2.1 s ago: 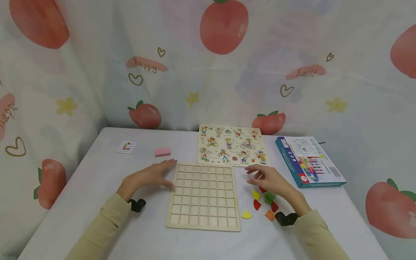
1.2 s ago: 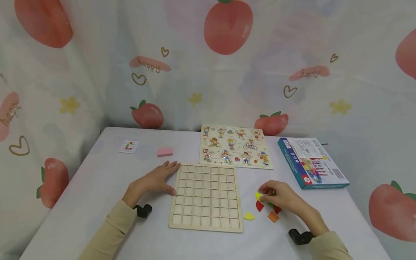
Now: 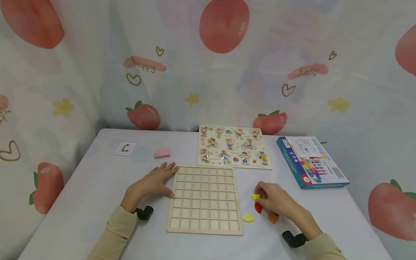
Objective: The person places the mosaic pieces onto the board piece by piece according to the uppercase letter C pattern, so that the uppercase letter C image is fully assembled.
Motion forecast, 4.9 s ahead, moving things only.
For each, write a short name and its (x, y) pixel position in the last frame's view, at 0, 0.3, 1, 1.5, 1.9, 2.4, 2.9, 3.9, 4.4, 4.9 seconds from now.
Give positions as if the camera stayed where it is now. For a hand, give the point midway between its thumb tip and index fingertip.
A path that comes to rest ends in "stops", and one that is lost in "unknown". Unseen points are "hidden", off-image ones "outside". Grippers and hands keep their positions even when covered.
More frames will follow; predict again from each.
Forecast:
yellow quarter-circle tile: (255, 196) (253, 194) (240, 182) (231, 176) (224, 178) (215, 177) stops
right hand: (261, 197) (259, 194) (246, 181) (237, 177) (231, 176) (222, 175) (219, 176) (230, 178) (247, 181) (263, 182)

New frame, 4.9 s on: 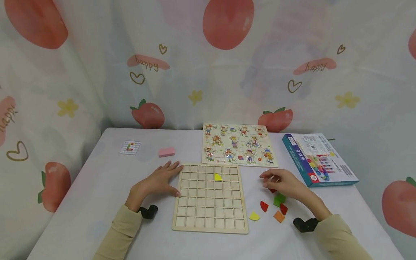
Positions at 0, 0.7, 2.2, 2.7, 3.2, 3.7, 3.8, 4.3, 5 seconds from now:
red square tile: (272, 190) (273, 188) (245, 179) (232, 175) (221, 175) (212, 175) stops
right hand: (268, 181) (277, 187) (253, 177) (240, 175) (228, 175) (220, 175) (219, 175) (217, 176) (223, 175)

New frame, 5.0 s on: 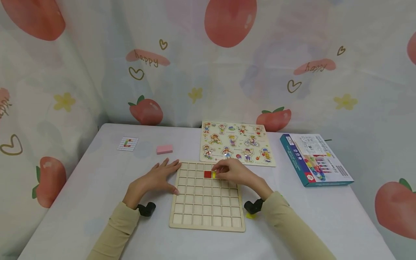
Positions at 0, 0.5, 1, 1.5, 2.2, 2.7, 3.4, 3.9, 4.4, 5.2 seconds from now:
yellow quarter-circle tile: (250, 216) (250, 216) (250, 216) (250, 216) (251, 215) (250, 210) (251, 202) (251, 200) (251, 199) (247, 190)
right hand: (222, 174) (235, 179) (250, 190) (256, 204) (256, 213) (256, 209) (255, 202) (257, 199) (257, 200) (250, 190)

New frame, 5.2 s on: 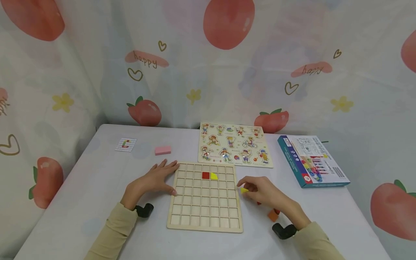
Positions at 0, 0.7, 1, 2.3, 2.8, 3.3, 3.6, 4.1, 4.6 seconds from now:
yellow quarter-circle tile: (244, 191) (221, 179) (213, 176) (197, 177) stops
right hand: (247, 190) (227, 178) (220, 176) (203, 174) (204, 175) (206, 174) (210, 172) (225, 175) (244, 180)

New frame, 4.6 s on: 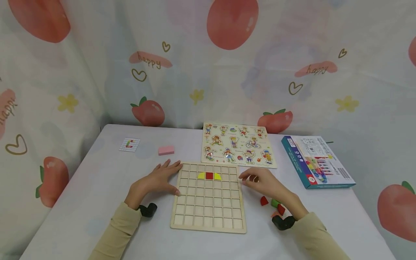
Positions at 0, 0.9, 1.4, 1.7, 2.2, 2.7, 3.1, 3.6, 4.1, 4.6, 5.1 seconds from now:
green square tile: (275, 203) (275, 203) (275, 203) (275, 203) (275, 202) (274, 200) (273, 200) (266, 194) (250, 187) (234, 182) (220, 181)
right hand: (248, 180) (270, 191) (277, 195) (280, 196) (282, 200) (280, 201) (278, 201) (270, 192) (256, 184) (241, 181) (228, 181)

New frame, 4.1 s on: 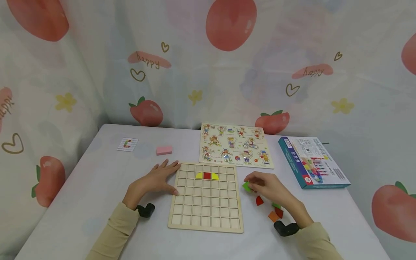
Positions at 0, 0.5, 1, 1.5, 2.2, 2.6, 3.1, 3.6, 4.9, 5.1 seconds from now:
green square tile: (248, 187) (232, 182) (218, 181) (206, 182) (198, 182) stops
right hand: (253, 184) (239, 181) (225, 181) (213, 182) (205, 182) (207, 183) (218, 182) (237, 185) (279, 199) (279, 201)

